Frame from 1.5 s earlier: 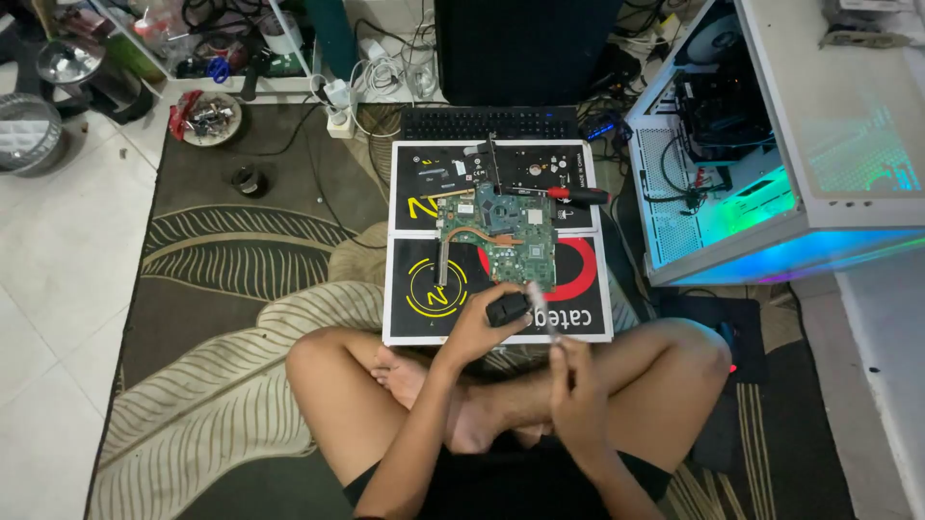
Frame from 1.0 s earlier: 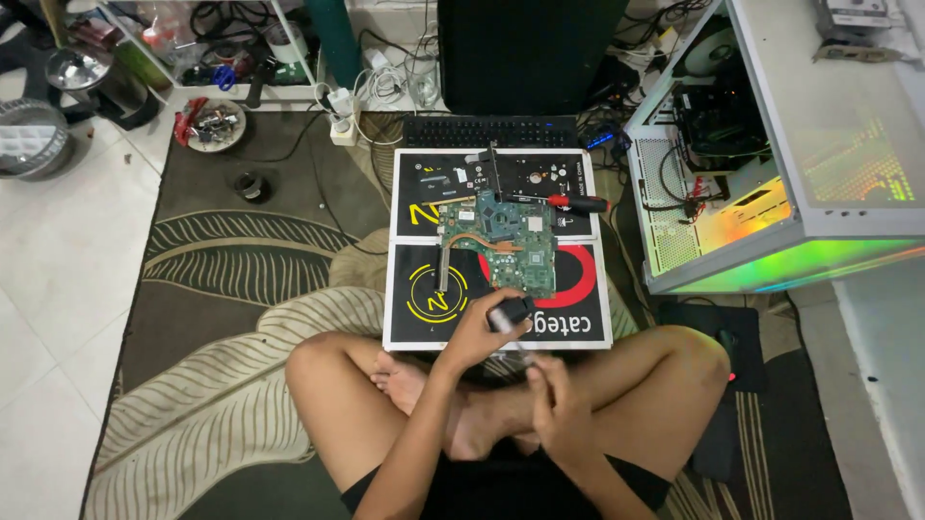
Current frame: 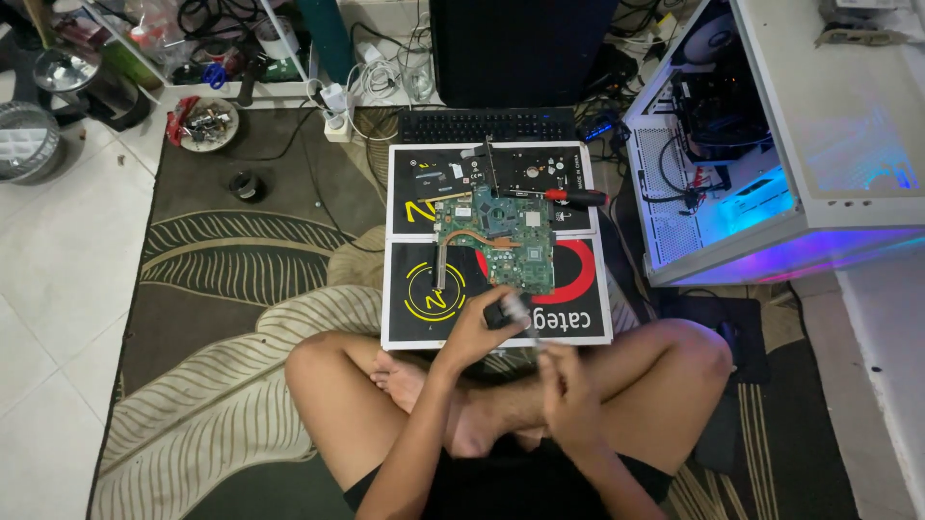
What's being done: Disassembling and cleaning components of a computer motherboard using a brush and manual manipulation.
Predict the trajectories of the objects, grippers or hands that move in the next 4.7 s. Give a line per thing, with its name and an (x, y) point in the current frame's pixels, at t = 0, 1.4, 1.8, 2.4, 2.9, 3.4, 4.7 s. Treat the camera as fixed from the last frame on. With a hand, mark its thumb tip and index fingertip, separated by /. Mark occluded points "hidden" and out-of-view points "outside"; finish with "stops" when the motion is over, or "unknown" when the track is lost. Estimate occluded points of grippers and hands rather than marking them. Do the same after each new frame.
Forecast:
toothbrush: (533, 338) (523, 339) (524, 341) (524, 344) (518, 351) (516, 354) (537, 335)
right hand: (544, 366)/(544, 349) (536, 372)/(534, 355) (537, 372)/(535, 355) (536, 374)/(535, 355) (532, 378)/(529, 359) (527, 379)/(526, 362) (548, 366)/(543, 351)

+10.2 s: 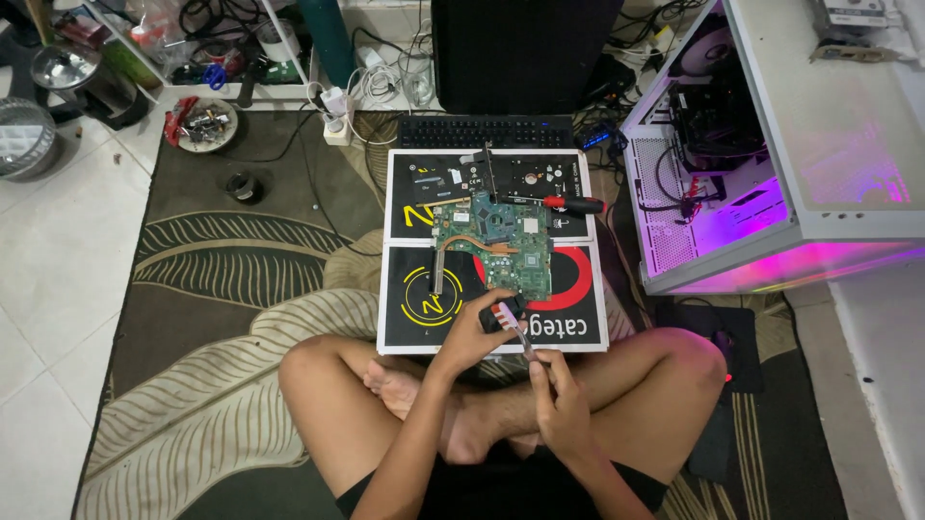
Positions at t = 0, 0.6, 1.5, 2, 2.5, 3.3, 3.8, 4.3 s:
toothbrush: (525, 342) (523, 342) (548, 323) (545, 324) (555, 284) (550, 288) (523, 313) (511, 338)
left hand: (521, 332)/(515, 299) (520, 331)/(515, 300) (489, 263)/(515, 286) (480, 271)/(509, 286) (490, 273)/(509, 281) (503, 257)/(512, 273) (505, 267)/(509, 276) (487, 272)/(499, 272)
right hand: (533, 370)/(528, 360) (533, 370)/(528, 360) (544, 332)/(552, 322) (535, 330)/(551, 322) (551, 285)/(566, 279) (551, 289)/(569, 288) (526, 318)/(539, 318) (510, 336)/(532, 335)

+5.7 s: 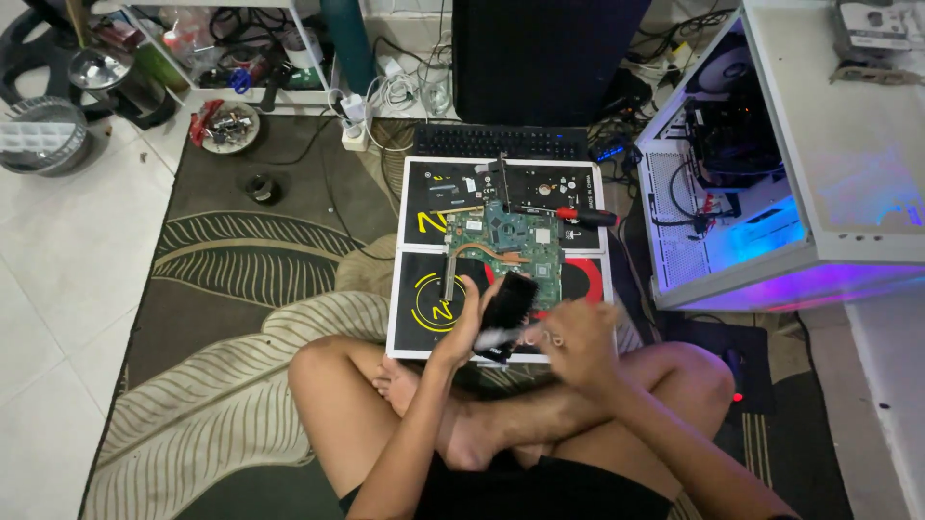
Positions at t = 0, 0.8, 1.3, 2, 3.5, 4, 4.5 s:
toothbrush: (526, 331) (565, 297) (553, 328) (569, 305) (579, 298) (530, 347) (540, 319)
left hand: (464, 269)/(513, 269) (495, 287)/(529, 300) (496, 287)/(527, 304) (493, 285)/(531, 296) (496, 284)/(533, 282) (514, 273)/(511, 279) (508, 283)/(526, 274)
right hand: (529, 332)/(542, 328) (571, 295)/(582, 308) (562, 327)/(574, 331) (572, 302)/(585, 311) (585, 297)/(593, 304) (531, 344)/(542, 342) (548, 325)/(545, 325)

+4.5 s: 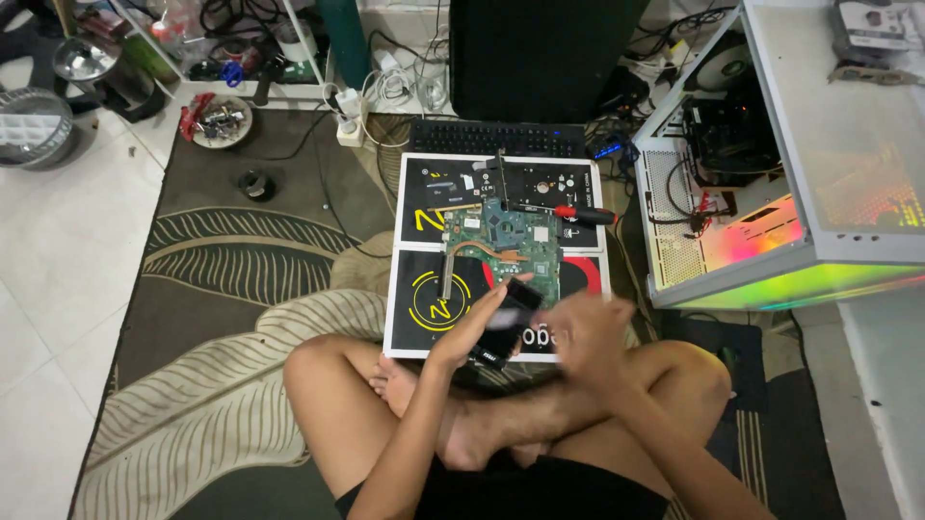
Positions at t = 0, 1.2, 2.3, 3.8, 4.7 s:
toothbrush: (541, 318) (537, 315) (561, 291) (567, 300) (560, 300)
left hand: (510, 282)/(526, 273) (457, 272)/(529, 270) (447, 277)/(520, 267) (463, 279)/(519, 274) (464, 275)/(519, 270)
right hand: (549, 324)/(545, 324) (539, 312)/(552, 317) (563, 290)/(577, 296) (576, 298)/(578, 302) (561, 298)/(569, 301)

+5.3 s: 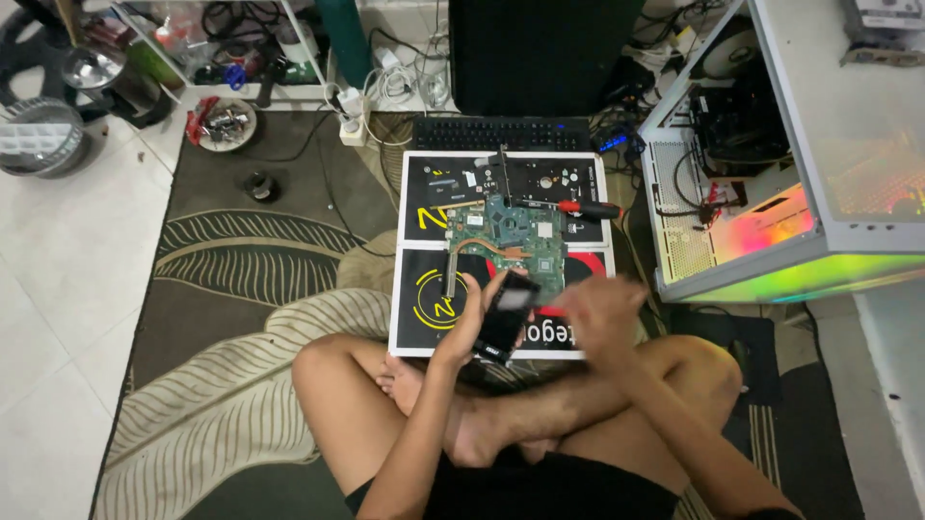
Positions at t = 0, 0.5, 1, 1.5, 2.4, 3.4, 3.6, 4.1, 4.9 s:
toothbrush: (549, 305) (557, 298) (580, 276) (581, 298) (577, 297) (577, 297) (576, 297) (576, 298) (557, 302)
left hand: (464, 270)/(521, 263) (451, 279)/(516, 270) (503, 290)/(521, 275) (526, 311)/(519, 274) (521, 306)/(515, 273) (520, 308)/(518, 275) (520, 308)/(518, 275) (520, 305)/(515, 273) (501, 291)/(510, 273)
right hand: (557, 299)/(572, 293) (563, 295)/(568, 295) (586, 277)/(582, 289) (562, 283)/(571, 296) (558, 287)/(566, 297) (555, 286)/(563, 298) (554, 288)/(564, 298) (555, 288)/(563, 297) (555, 306)/(549, 295)

